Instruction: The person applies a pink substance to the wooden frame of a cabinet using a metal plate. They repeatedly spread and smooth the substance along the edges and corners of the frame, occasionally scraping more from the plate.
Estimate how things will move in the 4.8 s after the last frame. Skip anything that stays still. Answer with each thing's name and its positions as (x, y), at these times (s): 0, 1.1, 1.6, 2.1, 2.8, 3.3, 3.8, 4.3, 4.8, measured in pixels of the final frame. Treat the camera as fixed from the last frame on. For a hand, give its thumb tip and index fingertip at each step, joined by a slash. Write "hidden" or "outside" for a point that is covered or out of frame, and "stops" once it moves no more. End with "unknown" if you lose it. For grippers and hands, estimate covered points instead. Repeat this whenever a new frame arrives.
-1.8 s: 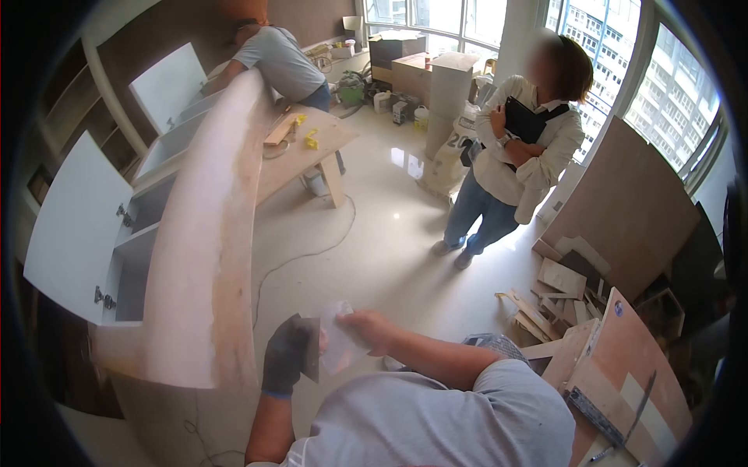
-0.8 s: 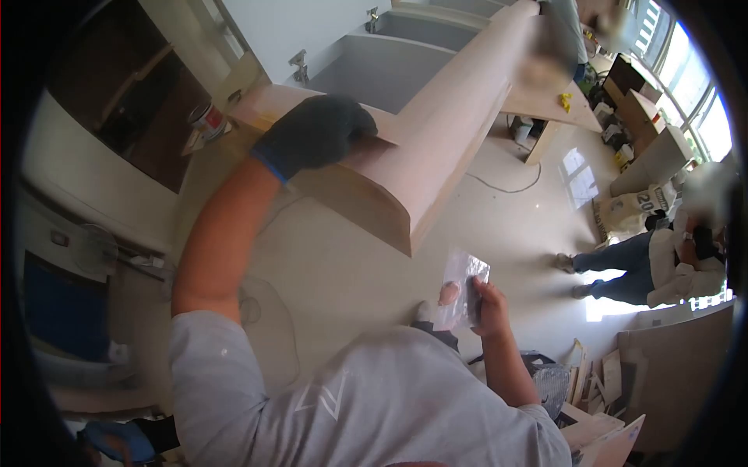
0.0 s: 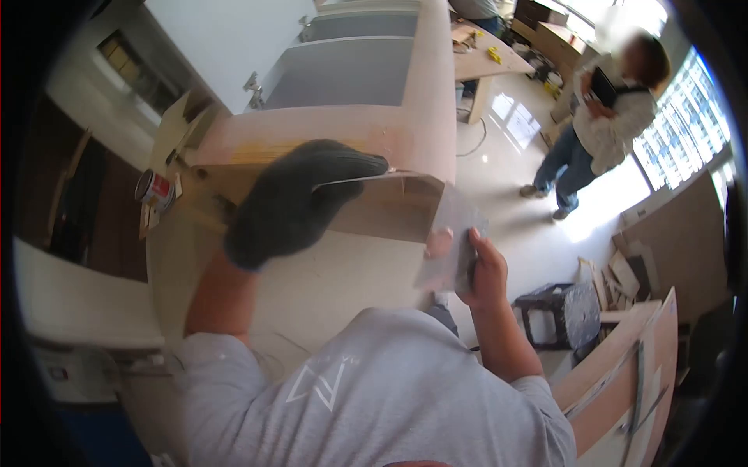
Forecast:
small metal scraper blade: (368, 177) (350, 145) (396, 131) (392, 117) (382, 204) (343, 199) (374, 123) (352, 219) hidden
metal plate with pink putty: (451, 242) (486, 215) (477, 239) (470, 244) (437, 252) (449, 250) (453, 271) (425, 261) (415, 259)
left hand: (362, 189)/(376, 175) (325, 141)/(349, 129) (372, 137)/(385, 130) (367, 120)/(385, 111) (354, 224)/(382, 192) (314, 220)/(338, 195) (347, 123)/(362, 118) (340, 238)/(357, 212) (264, 157)/(274, 141)
right hand: (473, 232)/(451, 226) (515, 214)/(508, 200) (496, 235)/(489, 226) (488, 239)/(479, 230) (454, 240)/(441, 233) (469, 239)/(451, 232) (471, 263)/(461, 261) (441, 252)/(427, 248) (431, 249)/(411, 247)

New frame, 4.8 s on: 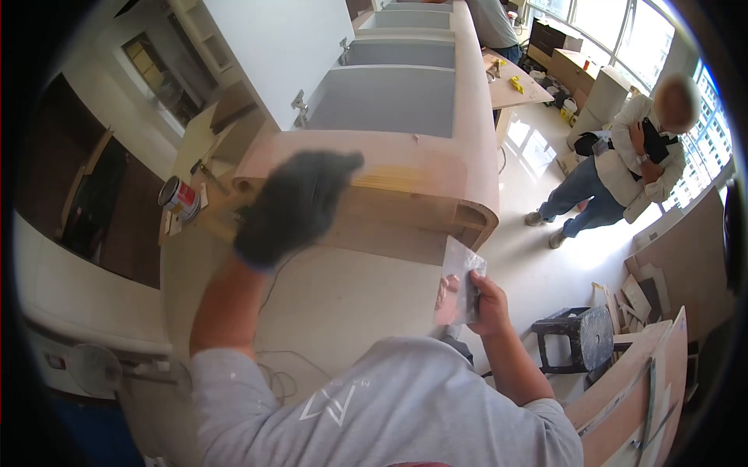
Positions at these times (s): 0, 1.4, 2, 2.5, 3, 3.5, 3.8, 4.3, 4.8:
small metal scraper blade: hidden (455, 305) (495, 283) (590, 270) (580, 254) (557, 264) (594, 214) (589, 228) (583, 241)
metal plate with pink putty: (460, 283) (477, 279) (555, 278) (588, 272) (578, 274) (610, 250) (595, 237) (611, 233) (604, 234)
left hand: (343, 178)/(355, 165) (445, 312)/(462, 300) (485, 295)/(509, 282) (572, 268)/(597, 260) (587, 234)/(583, 224) (557, 250)/(558, 235) (593, 225)/(593, 210) (558, 245)/(573, 226) (574, 259)/(593, 238)
right hand: (476, 274)/(457, 272) (491, 275)/(475, 270) (574, 287)/(569, 275) (593, 273)/(588, 263) (590, 263)/(578, 263) (622, 242)/(610, 234) (608, 238)/(598, 229) (625, 237)/(620, 226) (610, 238)/(603, 229)

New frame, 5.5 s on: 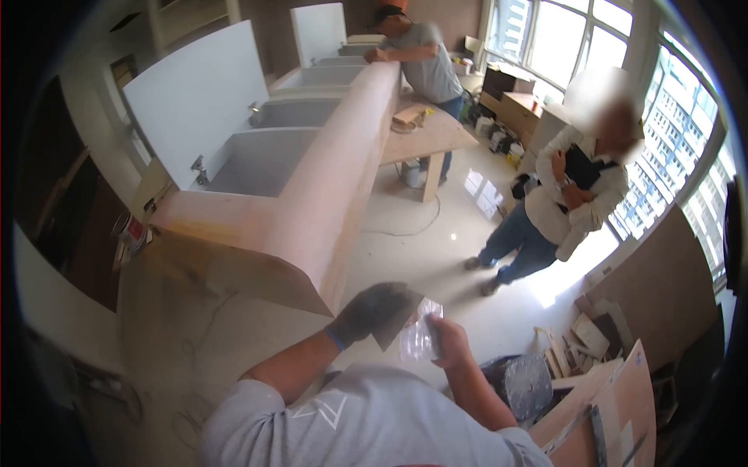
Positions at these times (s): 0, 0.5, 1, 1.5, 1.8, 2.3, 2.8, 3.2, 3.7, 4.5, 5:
small metal scraper blade: (396, 318) (332, 314) (244, 358) (213, 249) (206, 167) (219, 48) (221, 149) (225, 186) (247, 219) (233, 285) (214, 314)
metal plate with pink putty: (421, 330) (411, 304) (282, 334) (270, 349) (310, 332) (324, 316) (316, 316) (307, 308) (318, 312) (313, 331) (256, 310)
left hand: (399, 301)/(403, 287) (328, 321)/(327, 310) (237, 376)/(242, 356) (160, 230)/(170, 222) (207, 201)/(218, 196) (213, 64)/(222, 54) (210, 157)/(221, 148) (215, 190)/(226, 186) (232, 223)/(245, 218) (216, 281)/(230, 280) (205, 326)/(214, 313)
right hand: (433, 316)/(417, 316) (432, 298)/(415, 290) (290, 332)/(289, 327) (277, 343)/(275, 335) (325, 329)/(321, 319) (339, 313)/(334, 300) (329, 320)/(329, 304) (322, 308)/(321, 293) (334, 310)/(334, 298) (331, 323)/(325, 313) (267, 310)/(270, 304)

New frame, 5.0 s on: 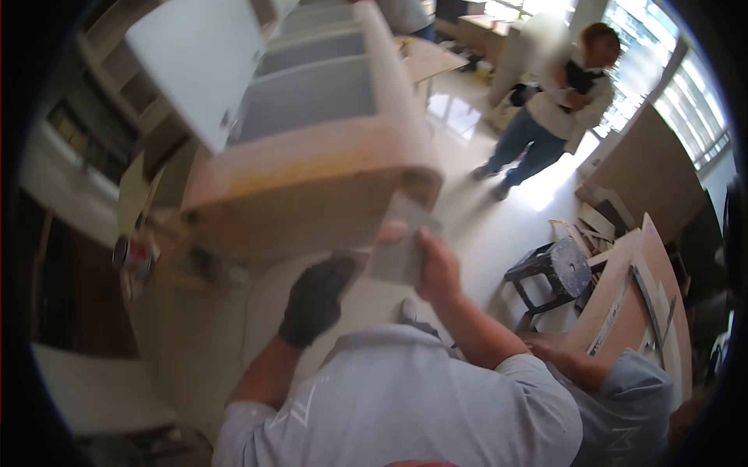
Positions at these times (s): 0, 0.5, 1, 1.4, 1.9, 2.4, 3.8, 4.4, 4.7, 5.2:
small metal scraper blade: (348, 269) (310, 308) (273, 298) (308, 323) (289, 294) (317, 315) (189, 170) (202, 172) (196, 159) (201, 173)
metal plate with pink putty: (401, 239) (340, 285) (339, 306) (339, 321) (357, 285) (362, 294) (383, 239) (364, 240) (350, 245) (357, 240)
left hand: (337, 292)/(352, 266) (311, 320)/(316, 303) (249, 278)/(257, 275) (314, 309)/(310, 289) (283, 299)/(285, 293) (314, 326)/(321, 314) (171, 173)/(180, 167) (189, 178)/(196, 174) (186, 164)/(190, 161) (197, 175)/(195, 174)
right hand: (423, 230)/(412, 227) (347, 280)/(331, 268) (350, 284)/(344, 294) (344, 293)/(337, 299) (374, 271)/(364, 269) (380, 284)/(374, 281) (392, 229)/(387, 229) (367, 230)/(366, 231) (354, 239)/(351, 237) (363, 230)/(359, 228)

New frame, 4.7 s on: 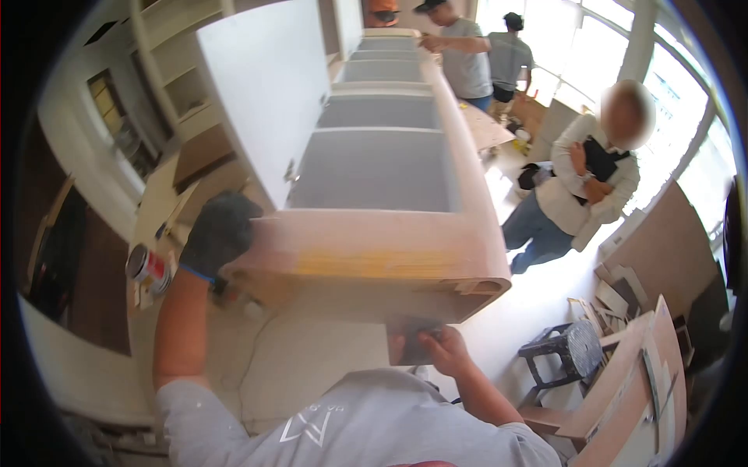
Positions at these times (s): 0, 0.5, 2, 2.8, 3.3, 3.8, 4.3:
small metal scraper blade: (259, 217) (266, 238) hidden (269, 240) (244, 219) (234, 281) (385, 36)
metal plate with pink putty: (415, 340) (424, 336) (427, 336) (424, 333) (417, 332) (410, 332) (454, 337)
left hand: (246, 220)/(252, 218) (261, 239)/(258, 237) (243, 243)/(255, 234) (248, 241)/(257, 235) (223, 215)/(234, 213) (225, 284)/(232, 273) (375, 45)/(381, 33)
right hand: (421, 335)/(416, 332) (432, 329)/(426, 324) (438, 330)/(434, 330) (434, 328)/(430, 327) (427, 327)/(424, 325) (418, 327)/(414, 325) (466, 333)/(455, 324)

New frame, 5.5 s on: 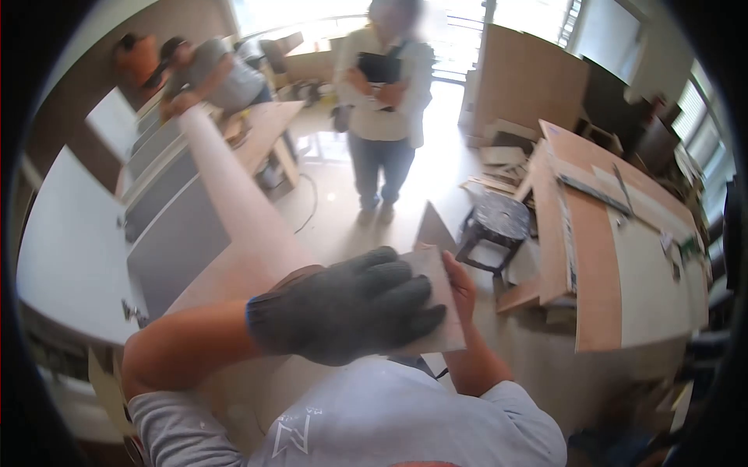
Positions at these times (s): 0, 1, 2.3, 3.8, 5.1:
small metal scraper blade: (427, 301) (222, 301) (233, 248) (228, 240) (216, 268)
metal plate with pink putty: (435, 233) (302, 241) (359, 278) (369, 288) (362, 307)
left hand: (391, 339)/(440, 315) (224, 332)/(221, 295) (217, 269)/(225, 250) (215, 258)/(220, 247) (203, 287)/(209, 275)
right hand: (452, 253)/(415, 246) (317, 220)/(305, 217) (363, 265)/(355, 266) (374, 276)/(368, 278) (367, 295)/(360, 295)

